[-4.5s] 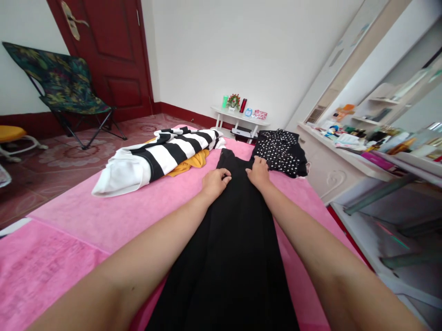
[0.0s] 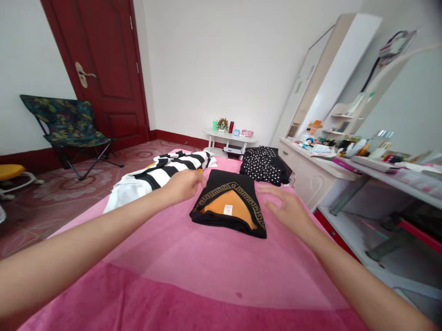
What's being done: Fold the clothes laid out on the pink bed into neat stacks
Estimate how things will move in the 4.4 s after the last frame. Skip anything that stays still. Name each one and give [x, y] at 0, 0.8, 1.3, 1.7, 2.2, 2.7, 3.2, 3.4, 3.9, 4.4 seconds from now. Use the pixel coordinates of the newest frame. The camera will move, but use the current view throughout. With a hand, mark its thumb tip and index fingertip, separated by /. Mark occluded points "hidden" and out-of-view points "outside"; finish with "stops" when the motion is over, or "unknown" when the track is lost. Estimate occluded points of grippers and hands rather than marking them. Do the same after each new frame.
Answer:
left hand: [198, 186]/[206, 186] [216, 198]/[220, 193] [203, 216]/[207, 208] [199, 207]/[204, 209] [199, 217]/[205, 205] [201, 205]/[202, 205] [200, 206]/[204, 203] [200, 208]/[208, 200] [223, 209]/[225, 204] [222, 210]/[222, 211]
right hand: [267, 202]/[258, 191] [236, 196]/[238, 186] stops

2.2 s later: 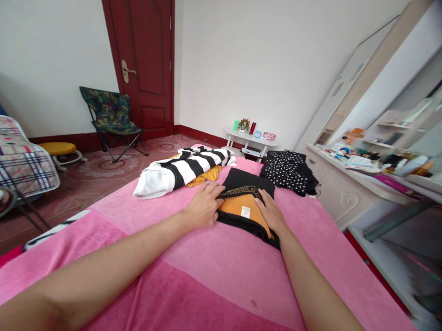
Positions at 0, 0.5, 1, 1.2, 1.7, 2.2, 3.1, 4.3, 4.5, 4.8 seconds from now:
left hand: [217, 213]/[224, 202] [220, 201]/[220, 201] [219, 203]/[222, 200] [218, 204]/[226, 198] [244, 209]/[246, 205] [242, 210]/[242, 211] [245, 211]/[238, 214] [237, 215]/[238, 218] [238, 218]/[238, 219] [239, 219]/[238, 220]

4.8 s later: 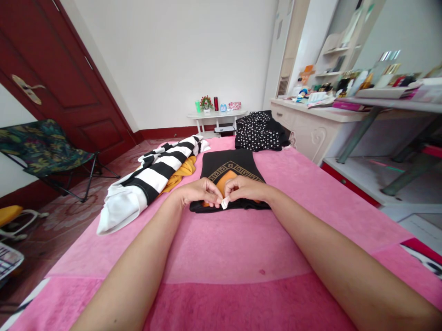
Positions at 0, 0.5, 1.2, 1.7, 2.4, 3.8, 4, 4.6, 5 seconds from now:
left hand: [222, 203]/[223, 204] [222, 203]/[223, 204] [223, 191]/[221, 194] [225, 193]/[225, 196] [231, 208]/[227, 202] [224, 209]/[227, 201] stops
right hand: [226, 201]/[229, 201] [228, 200]/[229, 201] [223, 196]/[226, 197] [233, 200]/[234, 199] [239, 201]/[232, 199] [238, 207]/[233, 205] stops

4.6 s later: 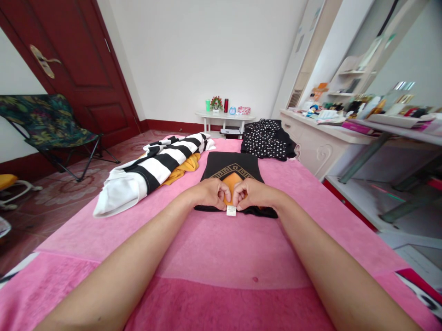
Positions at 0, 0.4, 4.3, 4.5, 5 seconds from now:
black pants with orange lining: [233, 180] [233, 180] [284, 165] [294, 134] [263, 124]
left hand: [225, 210]/[228, 203] [226, 211]/[230, 205] [215, 173]/[217, 173] stops
right hand: [238, 210]/[235, 207] [237, 211]/[232, 208] [290, 152]/[288, 148] [300, 123]/[301, 126] [269, 123]/[275, 122]

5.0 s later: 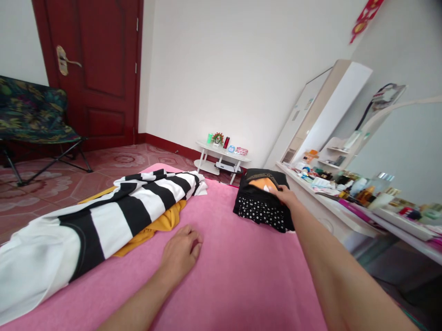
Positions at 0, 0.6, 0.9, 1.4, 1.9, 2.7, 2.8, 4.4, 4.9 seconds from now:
black pants with orange lining: [263, 182] [265, 187] [263, 188] [278, 200] stops
black and white striped top: [110, 225] [110, 225] [110, 225] [110, 225] [110, 225] [110, 225] [113, 223] outside [206, 257]
left hand: [196, 244]/[200, 244] [197, 244]/[200, 245] [197, 244]/[201, 245] [197, 244]/[199, 247] [195, 320]/[199, 275] [67, 227]/[59, 224] [69, 218]/[64, 214] [90, 311]/[129, 282] [151, 252]/[157, 256]
right hand: [271, 187]/[276, 185] [284, 195]/[284, 189] [264, 188]/[266, 180] [219, 247]/[219, 227] [209, 291]/[202, 271] [213, 288]/[204, 277] [213, 288]/[204, 277] [355, 258]/[327, 243] unknown

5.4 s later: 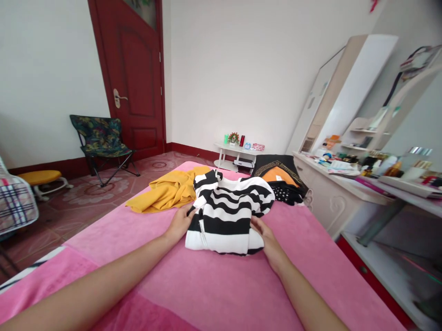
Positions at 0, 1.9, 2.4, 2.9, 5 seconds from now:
black and white striped top: [227, 213] [259, 231] [238, 265] [256, 226] [254, 262]
left hand: [199, 209]/[201, 212] [243, 212]/[245, 210] [193, 212]/[191, 213] [208, 194]/[208, 193] [168, 214]/[174, 217]
right hand: [251, 222]/[246, 218] [294, 224]/[297, 222] [259, 226]/[254, 218] [310, 216]/[325, 211] unknown

